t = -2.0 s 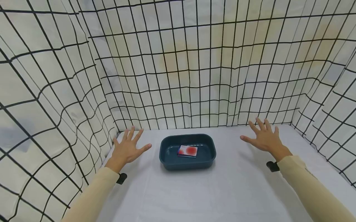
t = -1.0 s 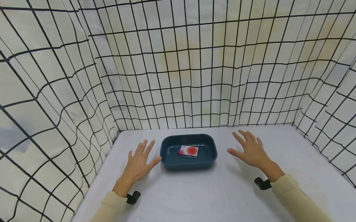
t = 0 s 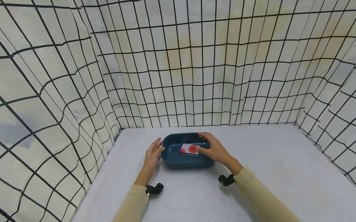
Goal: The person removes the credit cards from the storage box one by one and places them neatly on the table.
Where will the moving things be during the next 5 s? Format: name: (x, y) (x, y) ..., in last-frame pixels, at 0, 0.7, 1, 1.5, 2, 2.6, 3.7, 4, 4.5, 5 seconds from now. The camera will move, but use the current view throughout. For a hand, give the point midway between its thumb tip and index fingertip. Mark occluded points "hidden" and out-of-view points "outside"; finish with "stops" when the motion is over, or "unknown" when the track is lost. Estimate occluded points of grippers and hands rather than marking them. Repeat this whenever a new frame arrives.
right hand: (190, 141) (183, 142) (183, 143) (183, 146) (184, 148) (184, 149) (185, 149) (183, 148) (183, 146) (181, 145)

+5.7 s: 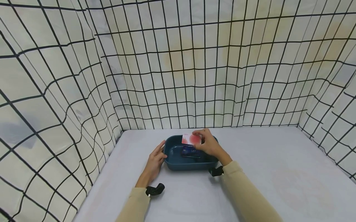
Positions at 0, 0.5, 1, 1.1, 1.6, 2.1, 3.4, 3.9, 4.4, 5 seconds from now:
white card with red circle: (191, 139) (203, 135) (214, 131) (216, 130) (223, 131) (230, 134) (232, 142) stops
right hand: (186, 140) (198, 136) (208, 131) (210, 130) (218, 131) (224, 135) (227, 141) stops

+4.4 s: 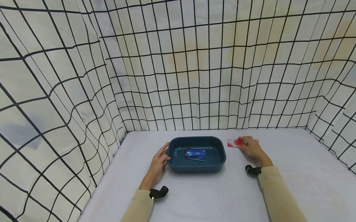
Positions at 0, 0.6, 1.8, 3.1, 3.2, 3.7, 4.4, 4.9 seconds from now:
right hand: (231, 143) (232, 142) (208, 133) (190, 149) (190, 150) (188, 151) (191, 154) (191, 154)

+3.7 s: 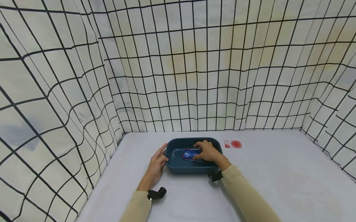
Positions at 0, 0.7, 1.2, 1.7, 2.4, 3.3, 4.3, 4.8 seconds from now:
blue VIP card: (192, 155) (192, 154) (193, 155) (193, 155) (193, 152) (193, 151) (191, 150) (190, 145)
right hand: (186, 152) (189, 155) (189, 155) (189, 155) (188, 152) (188, 150) (187, 149) (186, 145)

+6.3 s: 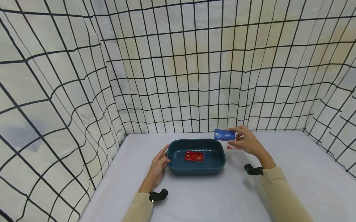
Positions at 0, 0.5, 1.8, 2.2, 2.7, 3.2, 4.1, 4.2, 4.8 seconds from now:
blue VIP card: (225, 135) (235, 135) (255, 147) (256, 148) (255, 147) stops
right hand: (221, 136) (231, 136) (251, 148) (252, 149) (251, 147) (250, 146) (250, 145) (250, 145) (252, 142)

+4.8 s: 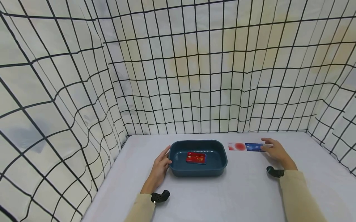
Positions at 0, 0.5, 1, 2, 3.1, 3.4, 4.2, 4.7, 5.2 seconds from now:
right hand: (254, 143) (251, 135) (229, 128) (197, 147) (194, 149) (192, 151) (190, 156) stops

